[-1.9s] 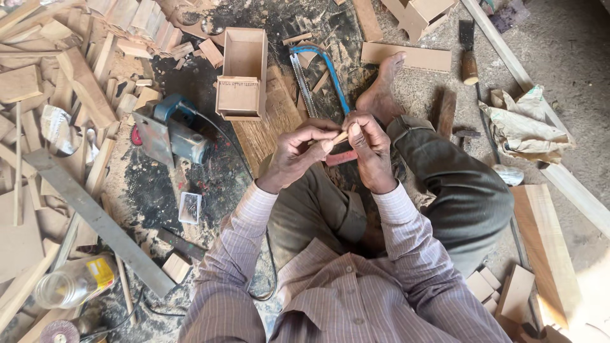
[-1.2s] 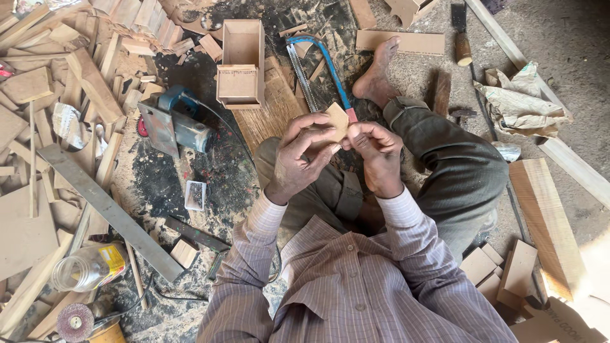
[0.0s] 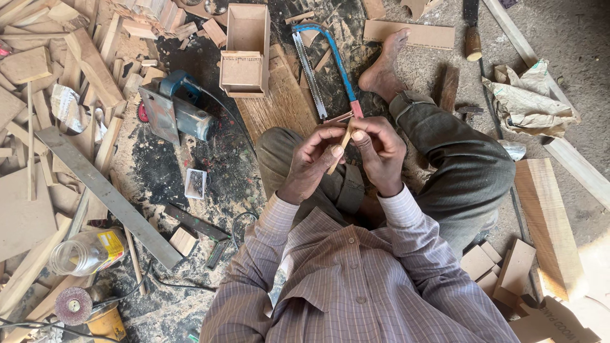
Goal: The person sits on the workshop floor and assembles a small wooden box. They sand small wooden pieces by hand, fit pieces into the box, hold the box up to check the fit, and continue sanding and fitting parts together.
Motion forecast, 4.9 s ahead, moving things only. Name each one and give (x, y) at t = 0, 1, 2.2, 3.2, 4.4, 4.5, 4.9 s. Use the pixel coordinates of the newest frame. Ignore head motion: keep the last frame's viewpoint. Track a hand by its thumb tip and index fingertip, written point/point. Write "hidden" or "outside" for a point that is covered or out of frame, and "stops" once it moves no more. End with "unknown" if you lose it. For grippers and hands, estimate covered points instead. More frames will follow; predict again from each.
small flat wooden panel with clipped corners: (340, 148) (320, 170) (314, 183) (288, 187) (273, 243) (283, 262) (378, 272)
small open wooden box: (245, 52) (245, 52) (245, 52) (245, 52) (340, 179) (352, 234) (391, 303)
left hand: (337, 149)/(343, 132) (328, 190)/(317, 162) (305, 192)/(317, 166) (275, 189)/(273, 177) (275, 260)/(254, 244) (283, 281)/(262, 262) (368, 284)/(362, 262)
right hand: (354, 135)/(354, 124) (346, 173)/(341, 166) (317, 207)/(319, 204) (308, 169)/(305, 160) (377, 157)/(386, 162) (388, 206)/(388, 198) (412, 270)/(415, 263)

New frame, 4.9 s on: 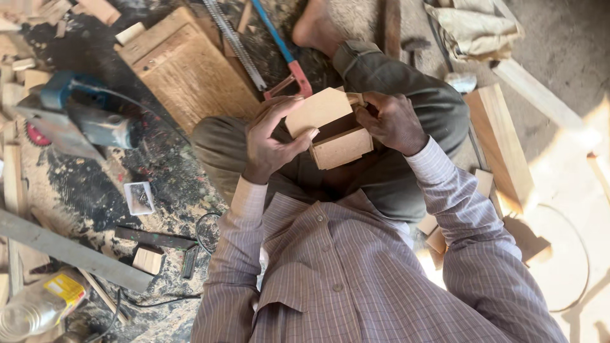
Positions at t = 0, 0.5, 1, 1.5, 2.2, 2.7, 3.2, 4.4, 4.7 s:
small flat wooden panel with clipped corners: (318, 111) (332, 88) (335, 64) (338, 52) (333, 21) outside outside (303, 18) (300, 25)
small open wooden box: (335, 133) (341, 108) (346, 80) (348, 68) (342, 31) outside outside (307, 30) (305, 39)
left hand: (312, 130)/(297, 101) (328, 106)/(316, 73) (328, 85)/(315, 46) (329, 79)/(326, 49) (320, 46)/(321, 16) (316, 24)/outside (301, 23)/outside (279, 52)/(266, 18) (278, 59)/(264, 25)
right hand: (360, 111)/(362, 104) (362, 96)/(362, 80) (368, 82)/(356, 37) (372, 64)/(355, 36) (365, 22)/(352, 7) outside outside (336, 21)/outside (334, 30)/(330, 1)

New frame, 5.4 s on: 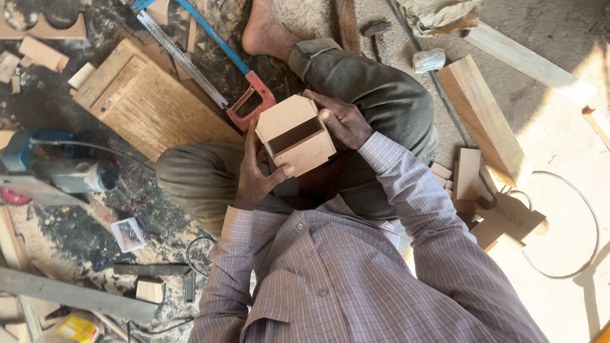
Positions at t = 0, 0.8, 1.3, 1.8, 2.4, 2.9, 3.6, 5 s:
small flat wooden panel with clipped corners: (286, 117) (380, 109) (360, 157) (147, 244) (51, 171) (70, 194) (108, 174) (108, 174)
small open wooden box: (295, 137) (400, 129) (369, 180) (107, 250) outside (12, 178) (48, 152) (48, 152)
small crusty glue jar: (429, 61) (456, 63) (480, 58) (504, 47) (436, 59) (420, 72) (291, 138) (277, 177)
left hand: (291, 168)/(254, 117) (337, 179)/(291, 122) (352, 199)/(316, 138) (246, 199)/(171, 158) (151, 157)/(89, 133) (153, 165)/(103, 154) (68, 212)/(66, 202) (224, 204)/(255, 189)
right hand: (323, 113)/(310, 92) (474, 56)/(492, 47) (486, 58)/(491, 54) (504, 83)/(510, 81) (417, 99)/(424, 100) (400, 112)/(403, 112) (268, 185)/(261, 189) (255, 264)/(263, 225)

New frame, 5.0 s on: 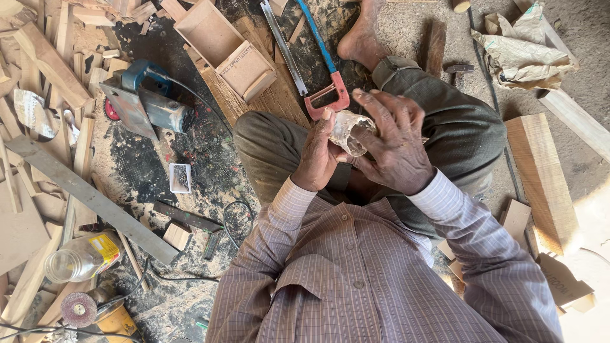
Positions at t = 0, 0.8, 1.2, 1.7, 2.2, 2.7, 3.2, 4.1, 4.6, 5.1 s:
small flat wooden panel with clipped corners: (259, 86) (259, 86) (259, 86) (259, 86) (259, 86) (259, 86) (259, 86) (256, 38) (252, 43) (263, 44)
small crusty glue jar: (351, 131) (354, 120) (354, 114) (229, 148) (232, 159) (225, 161) stops
left hand: (325, 114)/(349, 114) (327, 101)/(354, 98) (332, 133)/(325, 103) (231, 158)/(204, 157) (248, 173)/(203, 166) (272, 112)/(246, 104) (271, 98)/(250, 91) (240, 97)/(212, 88) (235, 102)/(205, 92) (226, 101)/(191, 79)
right hand: (339, 161)/(356, 132) (374, 153)/(373, 116) (406, 133)/(398, 101) (384, 91)/(376, 77) (367, 72)/(362, 64) (341, 49)/(337, 46) (320, 46)/(316, 25) (233, 41)/(196, 16) (227, 46)/(192, 27) (222, 58)/outside

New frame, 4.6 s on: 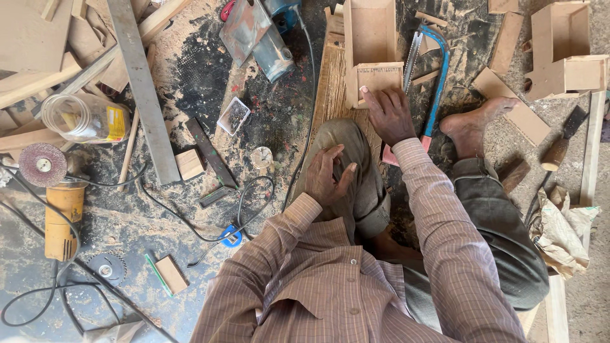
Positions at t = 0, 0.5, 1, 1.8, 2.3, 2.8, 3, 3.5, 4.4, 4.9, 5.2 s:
small flat wooden panel with clipped corners: (372, 103) (395, 138) (372, 295) outside outside outside outside outside outside outside outside
left hand: (354, 167)/(340, 145) (361, 176)/(347, 139) (364, 292)/(366, 233) outside/(338, 318) outside/(332, 323) outside/(337, 326) outside/(342, 326) outside/(326, 310) outside/(302, 313) outside/(304, 305) outside/(303, 304)
right hand: (371, 111)/(365, 86) (381, 143)/(440, 104) (359, 274)/(438, 253) outside (344, 340)/outside (353, 333)/outside outside outside outside outside outside

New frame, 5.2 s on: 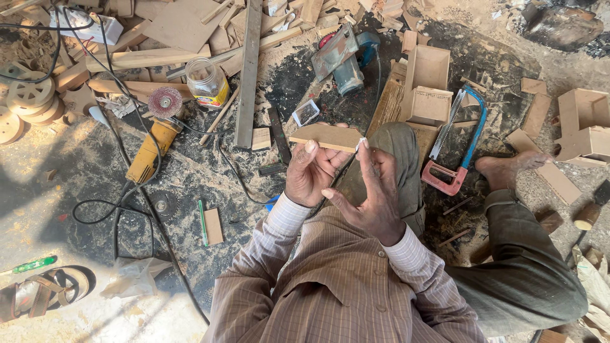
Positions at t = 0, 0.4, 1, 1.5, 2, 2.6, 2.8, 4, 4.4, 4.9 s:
small flat wooden panel with clipped corners: (326, 137) (325, 142) (327, 147) (328, 144) (336, 114) (346, 100) (349, 97) (148, 45) (171, 34) (191, 25)
left hand: (311, 144)/(328, 125) (309, 149)/(326, 129) (311, 153)/(327, 134) (318, 158)/(324, 129) (328, 125)/(326, 99) (336, 110)/(335, 83) (340, 108)/(336, 79) (149, 73)/(118, 33) (174, 59)/(143, 21) (192, 49)/(162, 12)
right hand: (326, 196)/(365, 143) (329, 189)/(368, 143) (327, 200)/(367, 151) (341, 193)/(387, 149) (357, 159)/(406, 110) (376, 140)/(433, 93) (385, 139)/(443, 93) (401, 117)/(459, 73) (411, 110)/(467, 70) (430, 102)/(485, 73)

